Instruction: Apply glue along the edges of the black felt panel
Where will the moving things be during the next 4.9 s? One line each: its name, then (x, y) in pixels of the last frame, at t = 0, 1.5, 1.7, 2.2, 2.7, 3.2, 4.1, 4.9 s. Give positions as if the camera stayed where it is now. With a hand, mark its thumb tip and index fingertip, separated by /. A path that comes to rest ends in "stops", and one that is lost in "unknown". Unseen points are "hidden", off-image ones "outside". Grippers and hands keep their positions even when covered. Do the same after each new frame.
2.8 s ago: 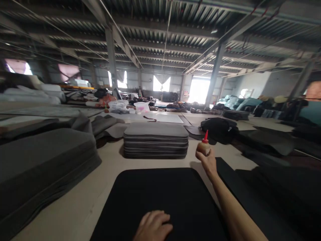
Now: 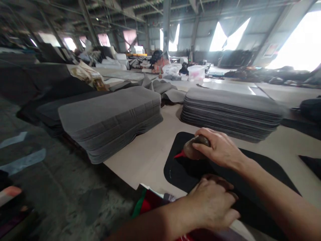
glue bottle with red nozzle: (195, 149) (310, 161) outside outside outside outside (220, 189) outside
left hand: (243, 215)/(237, 199) (223, 196)/(227, 184) (224, 196)/(221, 179) (230, 201)/(222, 178) (229, 201)/(214, 167) (223, 188)/(215, 168) (206, 159)/(213, 161) (184, 129)/(187, 126)
right hand: (195, 144)/(196, 141) (316, 154)/(319, 154) outside outside outside outside (224, 189)/(223, 181) outside

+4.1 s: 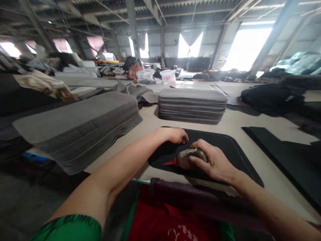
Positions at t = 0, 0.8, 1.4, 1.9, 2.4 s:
glue bottle with red nozzle: (190, 159) (260, 143) (228, 141) (177, 150) (173, 141)
left hand: (181, 144)/(188, 144) (160, 122)/(163, 120) (153, 134)/(155, 132) (153, 147)/(157, 136) (153, 148)/(156, 132)
right hand: (192, 157)/(191, 152) (271, 142)/(259, 141) (234, 132)/(231, 135) (178, 142)/(181, 144) (174, 135)/(177, 133)

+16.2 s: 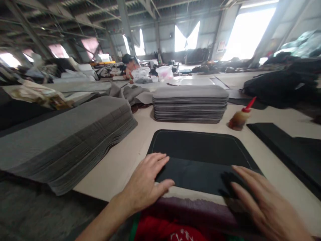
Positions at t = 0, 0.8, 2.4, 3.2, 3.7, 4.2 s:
glue bottle with red nozzle: (240, 118) (240, 118) (232, 122) (166, 165) (157, 166) (151, 164)
left hand: (169, 181)/(168, 160) (184, 211)/(187, 174) (146, 181)/(152, 169) (146, 178)/(144, 174) stops

